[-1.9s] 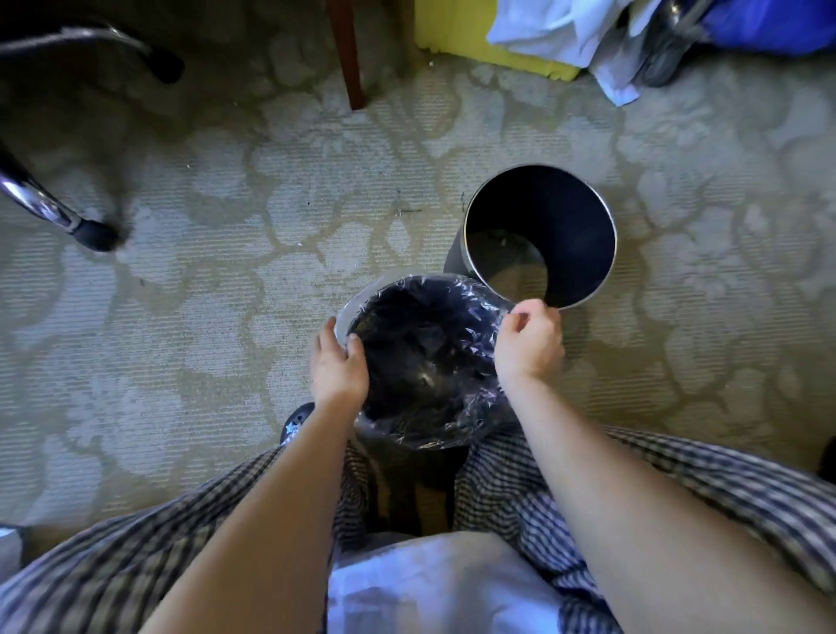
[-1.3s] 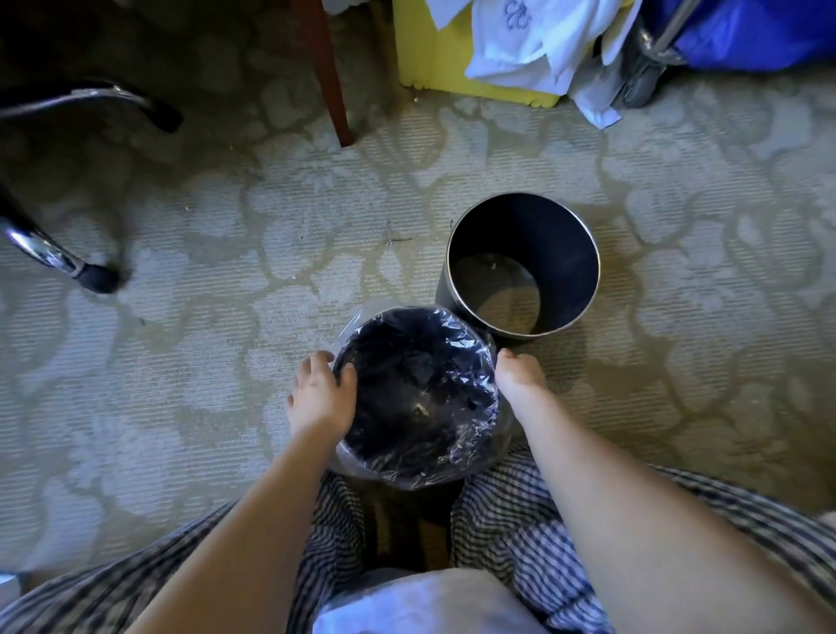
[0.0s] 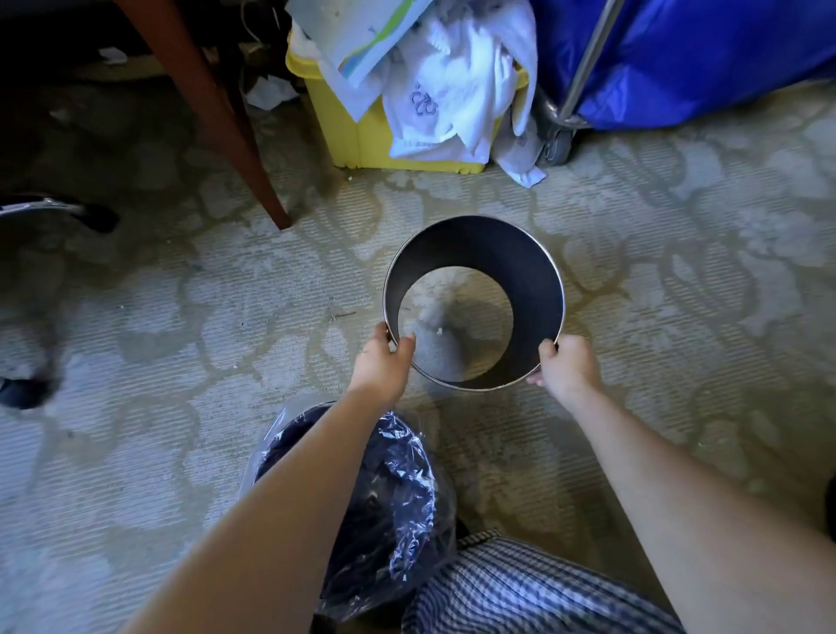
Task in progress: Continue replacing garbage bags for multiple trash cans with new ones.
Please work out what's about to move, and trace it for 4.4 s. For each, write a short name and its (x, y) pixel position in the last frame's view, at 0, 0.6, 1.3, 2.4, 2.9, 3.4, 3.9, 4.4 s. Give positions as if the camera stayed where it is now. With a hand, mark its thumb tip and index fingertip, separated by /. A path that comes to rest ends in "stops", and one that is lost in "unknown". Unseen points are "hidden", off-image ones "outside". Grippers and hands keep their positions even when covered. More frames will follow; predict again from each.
black bin sleeve with silver rim: (473, 303) (353, 385) (285, 620) (324, 505) (333, 498) (341, 498) (350, 492) (333, 512)
clear plastic garbage bag: hidden hidden hidden hidden hidden outside (316, 610) outside
left hand: (408, 331)/(393, 325) (54, 516)/outside outside (187, 564)/(198, 585) (215, 555)/(215, 575) (267, 545)/(234, 549) (288, 537)/(245, 543) (258, 533)/(246, 540)
right hand: (547, 341)/(537, 359) (581, 422)/(600, 498) (494, 605)/outside (449, 493)/(459, 526) (441, 486)/(455, 509) (424, 487)/(441, 513) (409, 492)/(439, 494) (391, 475)/(418, 480)

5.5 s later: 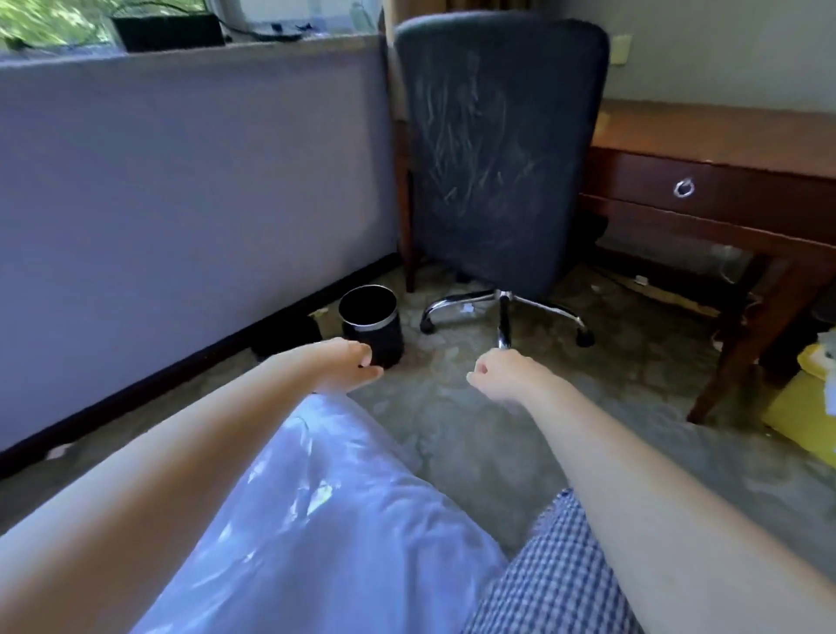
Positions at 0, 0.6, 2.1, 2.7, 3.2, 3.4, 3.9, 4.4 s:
clear plastic garbage bag: (248, 510) (176, 591) (527, 290) (405, 192) (309, 188) (293, 180) (246, 150) (229, 130)
left hand: (380, 367)/(362, 371) (245, 499)/(209, 482) (548, 269)/(551, 279) (406, 203)/(415, 206) (326, 196)/(327, 203) (312, 195)/(312, 194) (256, 167)/(260, 174) (239, 148)/(243, 158)
right hand: (474, 374)/(484, 392) (272, 503)/(305, 505) (561, 258)/(556, 267) (440, 201)/(440, 205) (348, 198)/(348, 205) (332, 194)/(329, 196) (281, 159)/(279, 165) (263, 149)/(264, 160)

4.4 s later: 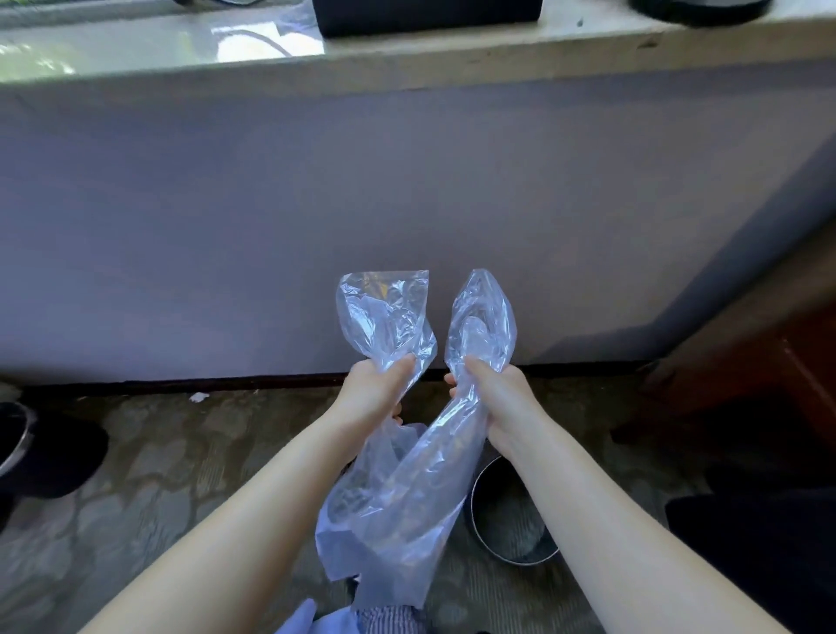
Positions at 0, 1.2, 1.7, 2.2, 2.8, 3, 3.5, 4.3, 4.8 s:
clear plastic garbage bag: (388, 359) (165, 424) outside outside (93, 481) (191, 442) (260, 434) (244, 460) (244, 460)
left hand: (411, 354)/(412, 366) (184, 419)/(193, 401) outside outside (101, 501)/(111, 448) (188, 459)/(190, 432) (259, 441)/(254, 432) (258, 450)/(264, 462) (192, 580)/(165, 603)
right hand: (463, 360)/(458, 364) (242, 420)/(232, 425) outside outside (184, 487)/(179, 487) (248, 448)/(256, 444) (292, 438)/(297, 436) (281, 445)/(281, 444) (258, 497)/(275, 486)

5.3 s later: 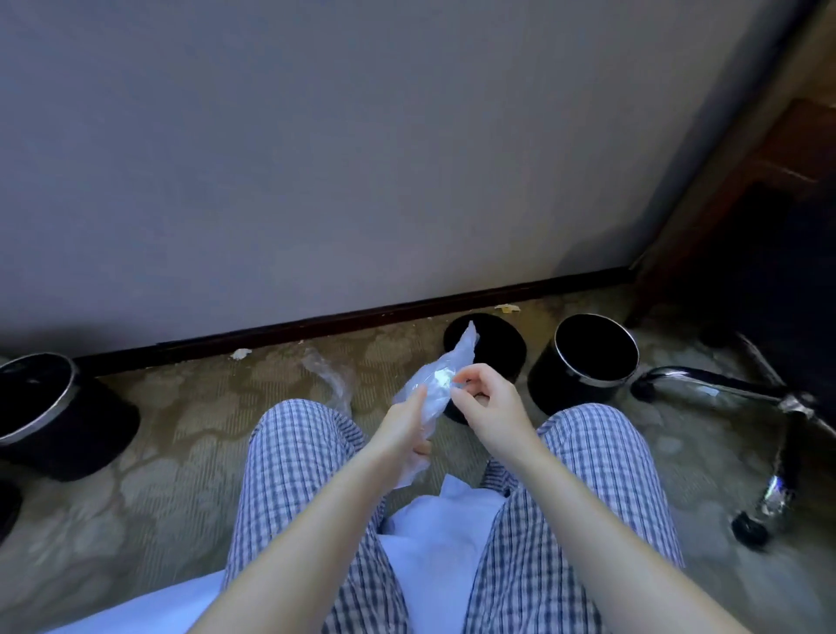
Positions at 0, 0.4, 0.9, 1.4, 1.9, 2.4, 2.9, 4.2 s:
left hand: (424, 387)/(431, 406) (424, 409)/(449, 435) (412, 423)/(424, 439) (442, 408)/(410, 440) (399, 392)/(378, 424) (359, 365)/(357, 404) (417, 378)/(410, 417) (392, 379)/(386, 403)
right hand: (453, 391)/(449, 386) (434, 458)/(431, 424) (431, 432)/(417, 447) (478, 401)/(479, 415) (478, 383)/(485, 407) (505, 381)/(508, 401) (427, 394)/(430, 410) (453, 394)/(445, 372)

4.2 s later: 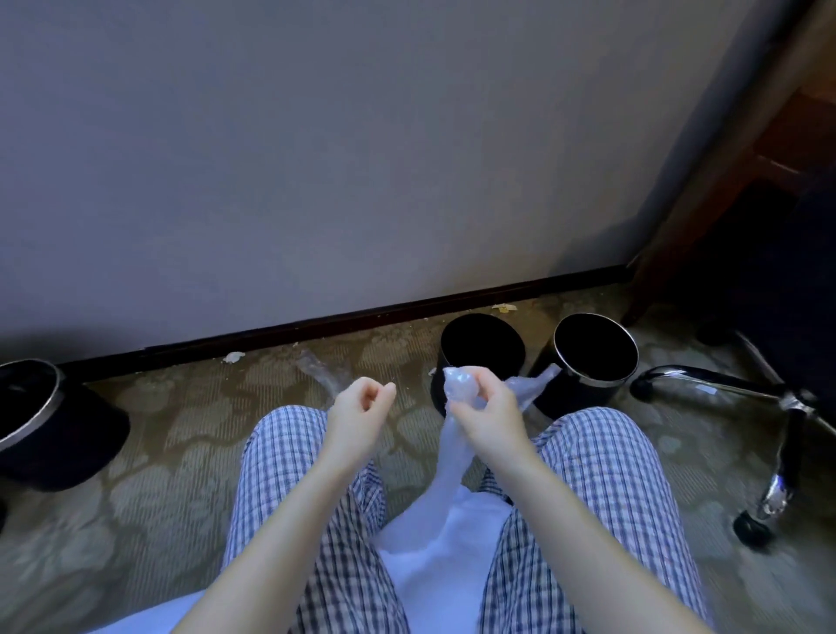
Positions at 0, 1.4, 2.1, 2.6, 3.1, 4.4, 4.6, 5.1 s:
left hand: (390, 384)/(384, 409) (402, 411)/(422, 440) (388, 393)/(383, 433) (398, 391)/(390, 431) (323, 353)/(321, 385) (372, 323)/(349, 337) (378, 329)/(355, 336) (317, 327)/(310, 335)
right hand: (454, 399)/(445, 377) (428, 423)/(430, 436) (477, 401)/(473, 421) (414, 405)/(448, 375) (489, 353)/(514, 377) (403, 326)/(415, 327) (381, 343)/(378, 300) (464, 279)/(485, 308)

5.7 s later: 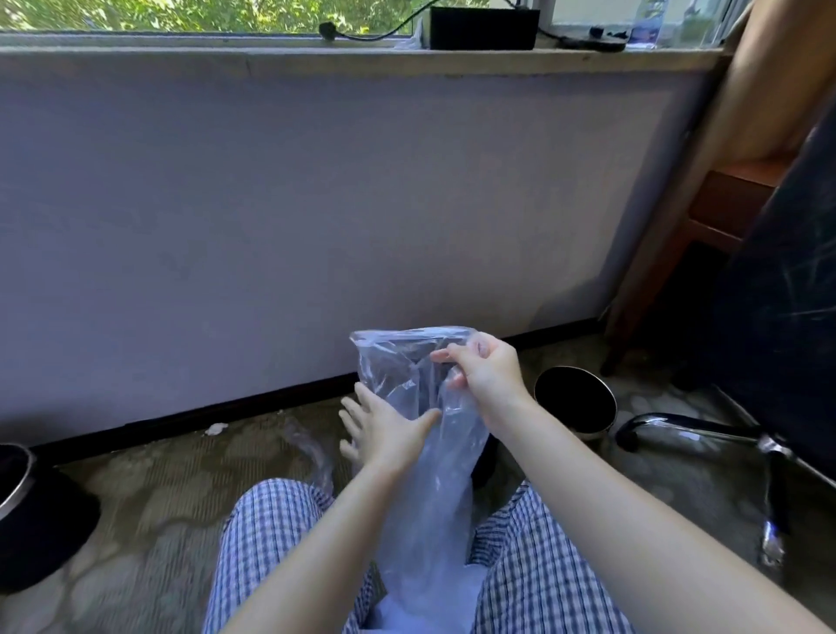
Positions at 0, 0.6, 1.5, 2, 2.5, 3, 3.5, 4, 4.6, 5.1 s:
left hand: (434, 408)/(356, 387) (392, 362)/(417, 376) (322, 346)/(322, 374) (366, 401)/(341, 405) (379, 296)/(385, 305) (424, 278)/(430, 277) (421, 323)/(430, 321) (430, 359)/(435, 358) (432, 376)/(439, 383) (408, 390)/(404, 375)
right hand: (445, 354)/(469, 363) (460, 388)/(473, 336) (453, 351)/(478, 370) (532, 314)/(535, 342) (589, 278)/(575, 302) (577, 287)/(570, 300) (537, 341)/(530, 345) (504, 377)/(504, 375) (462, 403)/(460, 411) (511, 379)/(517, 366)

